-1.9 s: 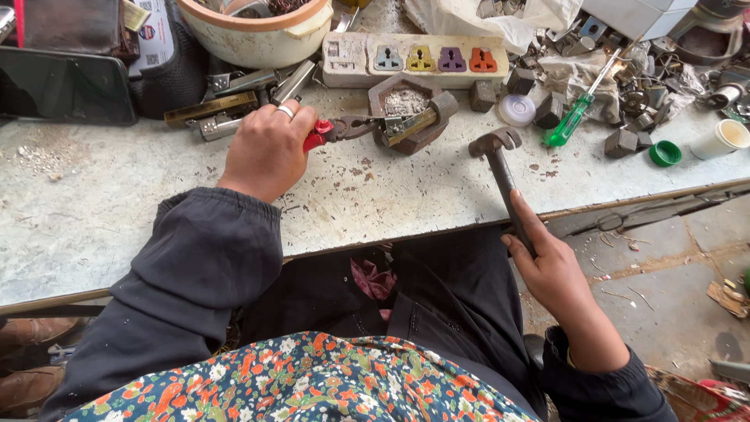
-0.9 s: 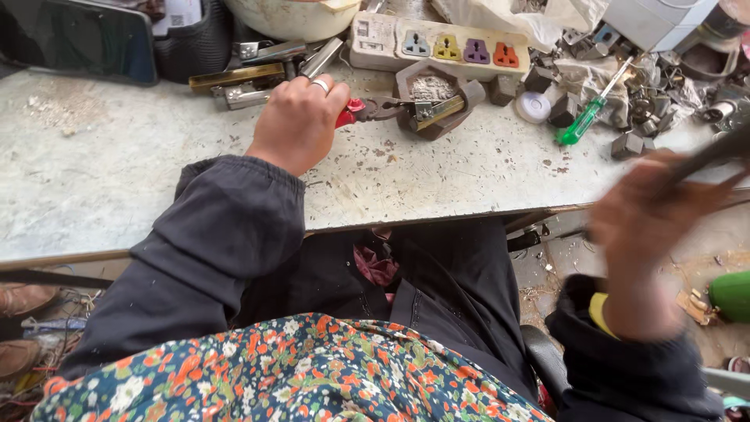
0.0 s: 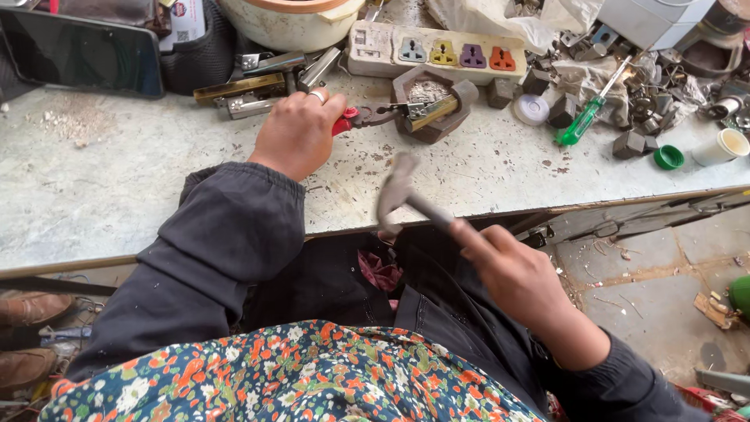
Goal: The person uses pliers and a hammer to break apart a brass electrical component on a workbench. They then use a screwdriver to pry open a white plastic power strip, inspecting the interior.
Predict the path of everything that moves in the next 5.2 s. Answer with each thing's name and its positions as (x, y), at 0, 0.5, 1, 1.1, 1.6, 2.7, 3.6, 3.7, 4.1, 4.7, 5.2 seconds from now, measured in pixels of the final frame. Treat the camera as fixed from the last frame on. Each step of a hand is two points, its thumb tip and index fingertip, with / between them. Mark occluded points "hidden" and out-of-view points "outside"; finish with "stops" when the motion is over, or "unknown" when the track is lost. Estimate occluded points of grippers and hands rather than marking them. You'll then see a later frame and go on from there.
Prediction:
red-handled pliers: (354, 117) (355, 117) (356, 116) (360, 109) (351, 111) (348, 114) (332, 127) (352, 170) (429, 296) (450, 333) (446, 333)
claw hammer: (431, 211) (424, 193) (430, 209) (477, 122) (438, 152) (524, 141) (546, 179) stops
brass tubular component: (431, 113) (434, 114) (435, 113) (427, 111) (435, 107) (427, 115) (415, 87) (434, 120) (489, 235) (508, 278) (504, 285)
grey metal ring piece: (465, 93) (466, 94) (467, 92) (467, 92) (463, 90) (459, 100) (466, 49) (498, 80) (545, 215) (561, 268) (565, 269)
left hand: (328, 117)/(335, 110) (335, 117)/(336, 112) (331, 116)/(333, 111) (330, 116)/(333, 110) (327, 115)/(329, 105) (317, 113)/(323, 108) (331, 146)/(326, 130) (361, 184)/(352, 168) (444, 337)/(436, 324) (458, 378)/(444, 364) (454, 373)/(439, 361)
right hand: (478, 261)/(465, 232) (482, 228)/(459, 201) (485, 216)/(469, 190) (492, 197)/(479, 169) (481, 210)/(461, 179) (538, 202)/(549, 158) (540, 206)/(575, 158) (538, 218)/(602, 165) (552, 233)/(618, 211) (555, 263)/(557, 256) (530, 263)/(545, 259)

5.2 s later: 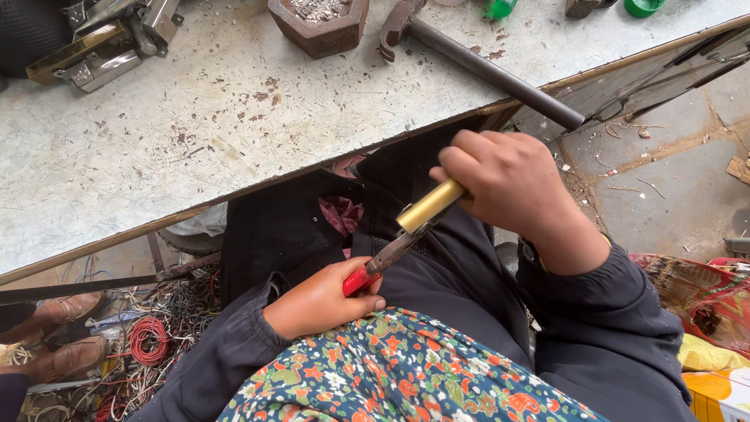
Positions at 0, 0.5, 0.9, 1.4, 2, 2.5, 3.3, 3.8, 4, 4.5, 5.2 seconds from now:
red-handled pliers: (373, 268) (385, 272) (374, 266) (364, 254) (360, 257) (358, 258) (352, 256) (351, 255) (349, 249) (339, 243) (340, 246)
brass tubular component: (431, 205) (454, 224) (442, 211) (427, 196) (427, 194) (428, 199) (418, 196) (415, 197) (406, 187) (382, 172) (408, 190)
grey metal ring piece: (479, 176) (482, 176) (485, 176) (462, 153) (449, 149) (442, 154) (445, 169) (451, 176) (425, 206) (461, 135) hidden
left hand: (384, 307)/(369, 298) (386, 307)/(381, 297) (380, 301)/(373, 291) (375, 273)/(366, 259) (372, 270)/(364, 255) (368, 273)/(359, 257) (373, 284)/(357, 275) (372, 285)/(359, 276) (369, 277)/(360, 267) (365, 271)/(353, 264) (354, 269)/(351, 257)
right hand: (445, 176)/(458, 168) (480, 217)/(492, 203) (479, 210)/(459, 171) (459, 166)/(448, 142) (473, 150)/(437, 147) (468, 142)/(424, 161) (461, 171)/(444, 134) (426, 208)/(448, 163) (427, 188)/(434, 203) (481, 136)/(454, 134) (409, 210)/(392, 152)

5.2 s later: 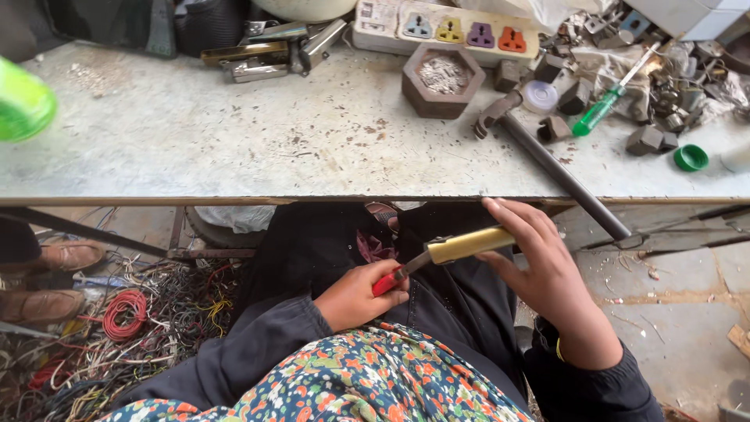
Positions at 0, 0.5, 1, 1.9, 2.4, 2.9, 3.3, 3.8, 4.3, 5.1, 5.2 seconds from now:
red-handled pliers: (398, 274) (384, 279) (334, 276) (289, 238) (349, 64) (301, 119) (227, 77) stops
claw hammer: (551, 166) (551, 166) (551, 166) (542, 152) (555, 148) (554, 148) (550, 145) (551, 147) (566, 151) stops
brass tubular component: (470, 244) (467, 242) (317, 88) stops
left hand: (404, 299)/(402, 287) (384, 299)/(392, 279) (340, 292)/(349, 268) (306, 250)/(312, 222) (303, 198)/(298, 178) (299, 132)/(291, 113) (314, 87)/(299, 73) (361, 74)/(359, 47) (357, 97)/(362, 88) (356, 86)/(351, 48) (354, 82)/(351, 49)
right hand: (483, 259)/(493, 206) (479, 249)/(476, 217) (355, 117)/(370, 59) (568, 180)/(580, 160) (582, 168)/(591, 146) (574, 166)/(584, 143) (565, 160)/(570, 145) (552, 154)/(567, 127) (403, 52)/outside (390, 59)/outside (390, 59)/outside

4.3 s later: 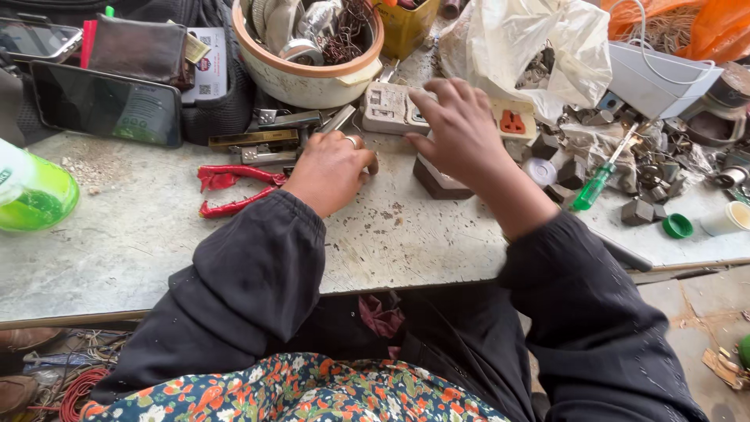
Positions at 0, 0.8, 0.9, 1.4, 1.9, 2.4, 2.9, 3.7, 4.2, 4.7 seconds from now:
green-handled screwdriver: (605, 171) (605, 171) (605, 171) (605, 171) (605, 171) (605, 171) (596, 172) (723, 215) (734, 264) hidden
white power strip with colored sockets: (420, 114) (450, 116) (451, 115) (447, 113) (447, 113) (447, 113) (447, 113) (449, 112) (472, 103) (366, 109)
left hand: (366, 178)/(370, 170) (366, 169)/(360, 134) (363, 165)/(360, 134) (398, 180)/(398, 161) (422, 226)/(418, 219) (428, 215)/(431, 209) (400, 169)/(404, 151) (406, 131)/(421, 81) (424, 120)/(452, 51) (345, 169)/(361, 146)
right hand: (409, 138)/(417, 89) (393, 139)/(403, 79) (393, 139)/(403, 80) (424, 73)/(434, 31) (415, 73)/(415, 51) (621, 176)/(622, 170) (581, 191)/(588, 175) (738, 272)/(727, 255) outside/(734, 261) unknown

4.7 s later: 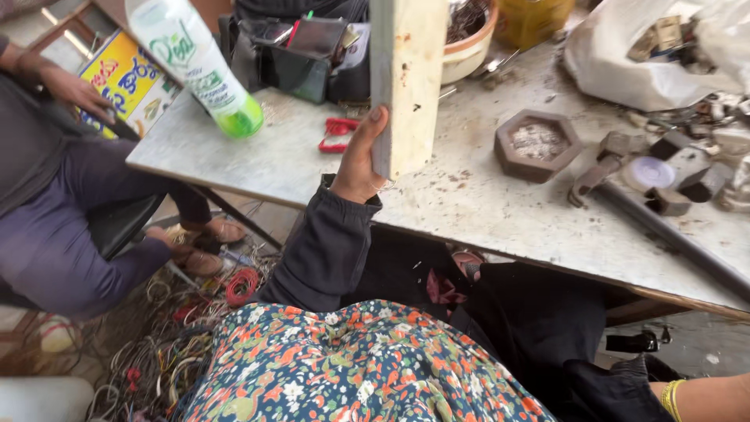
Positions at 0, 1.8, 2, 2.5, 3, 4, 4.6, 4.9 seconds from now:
green-handled screwdriver: hidden hidden (604, 264) (519, 227) (511, 220) (520, 253) (615, 237) (589, 249)
white power strip with colored sockets: (410, 64) (420, 105) (459, 121) (523, 159) (510, 151) (534, 197) (496, 240) (493, 250)
left hand: (377, 109)/(406, 98) (392, 193)/(396, 134) (430, 208)/(423, 143) (457, 245)/(460, 173) (458, 238)/(460, 176) (444, 216)/(443, 148) (490, 310)/(524, 221) (477, 311)/(532, 233)

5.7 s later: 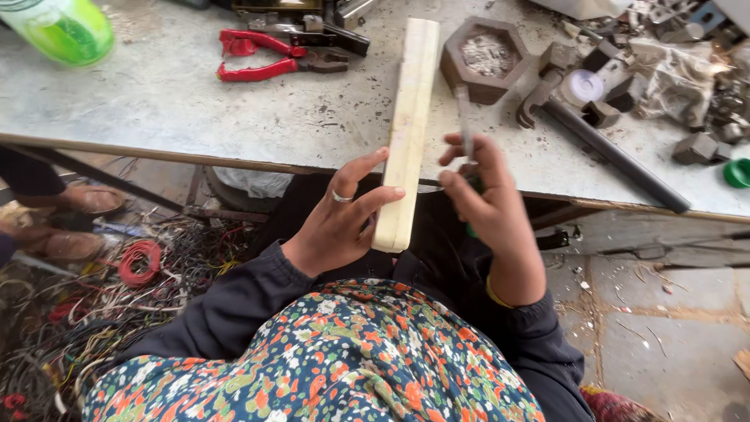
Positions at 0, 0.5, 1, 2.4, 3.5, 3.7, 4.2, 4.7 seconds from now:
claw hammer: (604, 148) (604, 148) (590, 133) (672, 188) (503, 144) (495, 149) (511, 156) (494, 173)
green-handled screwdriver: (471, 171) (619, 65) (643, 76) stops
white power strip with colored sockets: (408, 131) (411, 124) (414, 141) (431, 117) (441, 116) (431, 118) (417, 118) (415, 124)
left hand: (387, 215)/(399, 193) (400, 211)/(430, 181) (380, 104)/(434, 92) (400, 151)/(394, 105) (401, 134)/(420, 83) (399, 150)/(416, 81) (370, 154)/(350, 107) (373, 161)/(357, 116)
right hand: (445, 176)/(452, 140) (614, 75)/(619, 54) (595, 150)/(608, 131) (618, 242)/(738, 206) (527, 222)/(542, 181) (512, 223)/(530, 174) (533, 233)/(554, 186) (520, 247)/(537, 201)

